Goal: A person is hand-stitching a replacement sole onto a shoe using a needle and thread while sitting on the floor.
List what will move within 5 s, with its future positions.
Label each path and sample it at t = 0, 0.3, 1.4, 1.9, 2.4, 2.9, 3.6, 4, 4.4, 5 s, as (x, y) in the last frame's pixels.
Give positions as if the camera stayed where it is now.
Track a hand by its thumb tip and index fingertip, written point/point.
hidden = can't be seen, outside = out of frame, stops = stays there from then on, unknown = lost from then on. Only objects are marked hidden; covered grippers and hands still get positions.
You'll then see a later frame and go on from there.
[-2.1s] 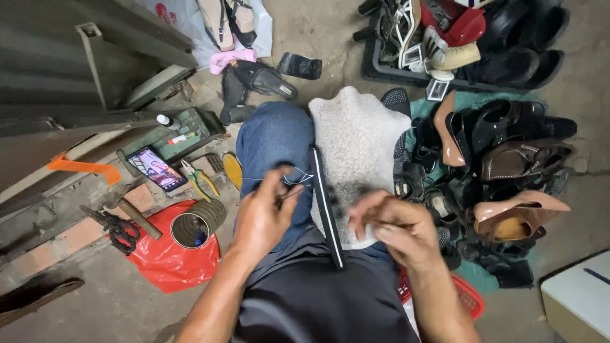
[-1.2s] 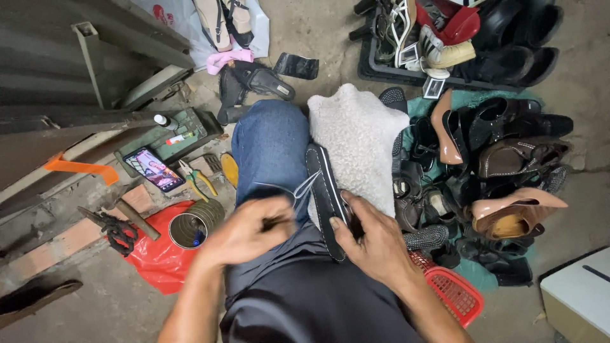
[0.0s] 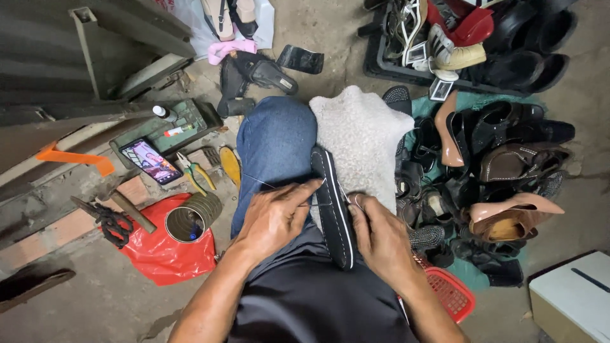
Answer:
black sandal with white-stitched sole: (334, 207) (336, 200) (368, 202) (369, 203) (371, 204) (368, 206) (334, 214) (329, 213) (327, 210) (324, 212)
stitching awl: (313, 204) (313, 198) (333, 185) (335, 185) (337, 185) (325, 178) (314, 179) (318, 177) (317, 175) (309, 183)
white thread: (267, 185) (267, 181) (299, 173) (299, 173) (299, 173) (299, 173) (299, 173) (339, 175) (337, 182) (332, 186)
left hand: (303, 199)/(322, 182) (305, 199)/(319, 176) (323, 202)/(339, 190) (321, 202)/(338, 192) (322, 200)/(341, 191) (313, 198)/(334, 177) (299, 189)/(307, 179) (305, 180)/(308, 189) (307, 176)/(309, 184) (314, 193)/(302, 184)
right hand: (351, 211)/(349, 203) (340, 252)/(350, 206) (389, 227)/(390, 204) (391, 226)/(391, 201) (391, 229)/(392, 205) (382, 248)/(382, 203) (346, 253)/(350, 233) (343, 183)/(343, 170) (349, 193)/(342, 185) (344, 197)/(334, 167)

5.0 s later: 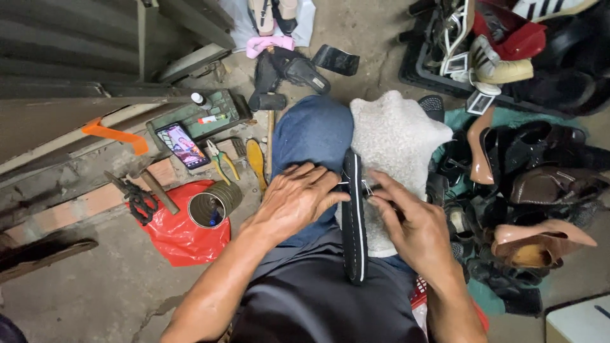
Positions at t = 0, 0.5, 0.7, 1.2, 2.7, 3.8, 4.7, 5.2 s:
black sandal with white-stitched sole: (355, 215) (351, 213) (351, 213) (355, 209) (353, 213) (363, 211) (366, 210) (368, 207)
stitching awl: (341, 184) (303, 191) (292, 192) (325, 213) (173, 194) (343, 209) (343, 212) (220, 160)
white thread: (368, 191) (320, 178) (317, 177) (314, 175) (272, 188) (293, 185) (292, 185) (313, 176)
left hand: (346, 195)/(334, 184) (311, 192)/(291, 194) (301, 196)/(301, 196) (331, 222)/(337, 214) (187, 196)/(185, 213) (343, 201)/(352, 195) (339, 208)/(350, 189) (218, 174)/(199, 151)
right hand: (375, 203)/(370, 171) (375, 228)/(377, 232) (402, 249)/(420, 260) (361, 240)/(374, 200) (409, 223)/(403, 217) (381, 197)/(387, 202) (360, 263)/(385, 212) (368, 242)/(379, 209)

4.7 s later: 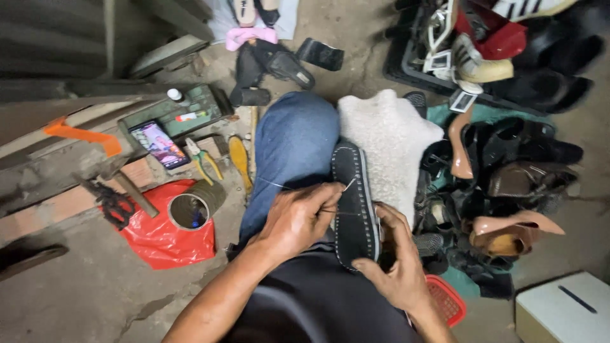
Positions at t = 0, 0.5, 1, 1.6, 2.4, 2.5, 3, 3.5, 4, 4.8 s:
stitching awl: (334, 212) (198, 156) (204, 153) (205, 150) (224, 155) (225, 155) (201, 151) (203, 151) (209, 151) (202, 151)
white thread: (279, 185) (301, 175) stops
left hand: (330, 208)/(340, 188) (197, 171)/(174, 147) (204, 162)/(166, 151) (206, 160)/(166, 149) (226, 164)/(192, 151) (226, 167)/(193, 155) (204, 162)/(165, 153) (205, 162)/(165, 152) (212, 162)/(173, 154) (205, 161)/(164, 153)
right hand: (351, 262)/(375, 209) (359, 240)/(369, 206) (361, 242)/(370, 209) stops

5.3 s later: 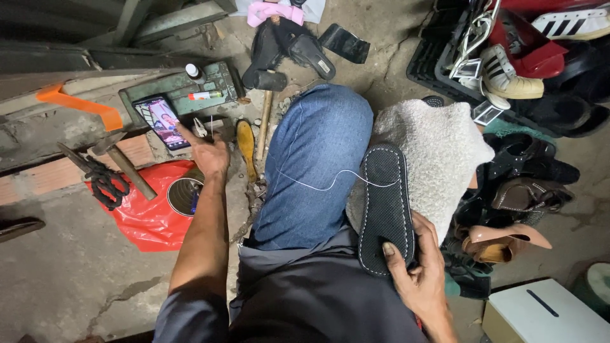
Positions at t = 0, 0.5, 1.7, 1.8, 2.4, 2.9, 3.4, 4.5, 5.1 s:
black sandal with white-stitched sole: (385, 210) (385, 208) (397, 214) (398, 215) (393, 227) (427, 200) (435, 200) (433, 204) (434, 205)
stitching awl: (213, 129) (207, 126) (361, 202) (387, 215) (370, 223) (404, 183) (426, 191) (430, 186) (427, 183)
white thread: (338, 173) (338, 173) (338, 173) (326, 196) (348, 197) (498, 190) stops
left hand: (213, 139)/(173, 129) (210, 136)/(166, 124) (373, 202)/(376, 148) (379, 208)/(383, 167) (353, 226)/(378, 203) (379, 209)/(398, 184) (407, 215)/(421, 193) (402, 207)/(431, 186) (396, 202)/(425, 182)
right hand: (388, 249)/(402, 215) (388, 248)/(401, 214) (401, 248)/(413, 216) (401, 248)/(417, 217) (422, 234)/(430, 261) (435, 244)/(433, 224) (456, 232)/(461, 214) (454, 238)/(462, 215) (455, 240)/(462, 215)

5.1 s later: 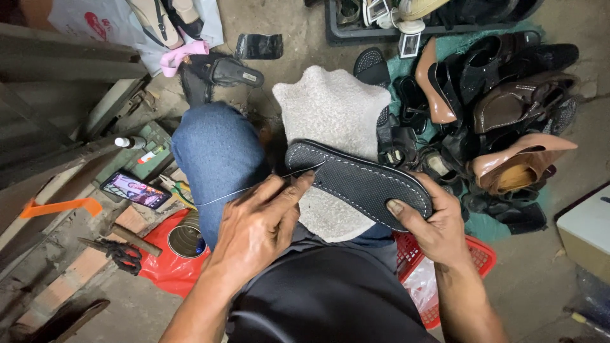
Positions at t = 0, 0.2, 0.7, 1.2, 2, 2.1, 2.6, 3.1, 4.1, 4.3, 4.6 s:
black sandal with white-stitched sole: (359, 184) (359, 184) (343, 199) (312, 212) (300, 216) (299, 218) (305, 209) (312, 209) (311, 202) (314, 198) (316, 199)
stitching awl: (311, 174) (310, 174) (296, 178) (291, 175) (279, 186) (278, 188) (282, 184) (228, 218) (296, 238) (286, 201) (290, 179)
white thread: (252, 188) (252, 188) (252, 188) (252, 188) (266, 219) (268, 208) (276, 203) (239, 201) (247, 206) (272, 188) (271, 179)
left hand: (289, 204)/(307, 175) (288, 204)/(307, 174) (269, 203)/(294, 179) (264, 197)/(283, 178) (265, 188)/(274, 191) (267, 191)/(274, 196) (286, 195)/(272, 193) (248, 217)/(217, 222) (294, 230)/(283, 234) (276, 191)/(271, 203) (280, 181)/(280, 172)
right hand: (396, 209)/(394, 182) (394, 211)/(393, 180) (362, 249)/(356, 194) (304, 276)/(317, 205) (348, 207)/(338, 209) (321, 192)/(313, 187) (329, 202)/(309, 160) (332, 210)/(340, 216) (325, 244)/(324, 188) (332, 235)/(329, 190) (341, 234)/(330, 212)

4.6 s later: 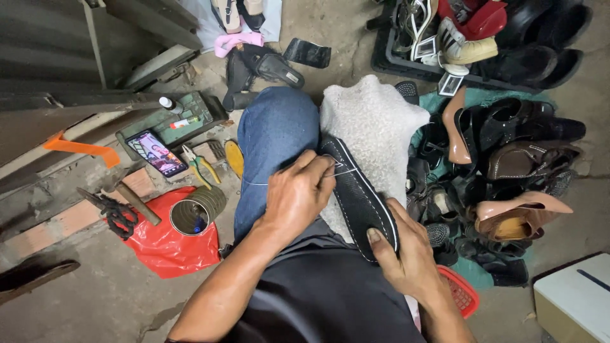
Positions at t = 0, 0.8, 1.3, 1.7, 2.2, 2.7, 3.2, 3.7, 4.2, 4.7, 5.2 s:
black sandal with white-stitched sole: (359, 197) (332, 188) (332, 188) (334, 190) (338, 189) (342, 188) (402, 192) (394, 191) (394, 191) (374, 204) (335, 213)
stitching awl: (335, 174) (167, 219) (324, 185) (325, 196) (332, 195) (335, 194) (309, 176) (362, 178) (364, 176) (339, 175) (325, 185)
white thread: (335, 165) (269, 178) (258, 188) (256, 184) (270, 178) (271, 178) (338, 169) (311, 169) (311, 169) (311, 169) hidden
left hand: (325, 174)/(328, 165) (173, 230)/(166, 219) (321, 184)/(311, 146) (316, 196)/(322, 166) (321, 195)/(327, 167) (325, 191)/(328, 166) (304, 185)/(316, 169) (338, 197)/(360, 184) (336, 195)/(362, 183) (319, 192)/(341, 175) (299, 200)/(318, 178)
right hand: (374, 236)/(365, 214) (407, 215)/(401, 202) (353, 168)/(356, 139) (437, 193)/(422, 226) (350, 261)/(369, 203) (323, 259)/(354, 197) (434, 222)/(435, 218) (423, 223)/(423, 220) (419, 224)/(420, 222) (379, 249)/(391, 206) (390, 240)/(379, 240)

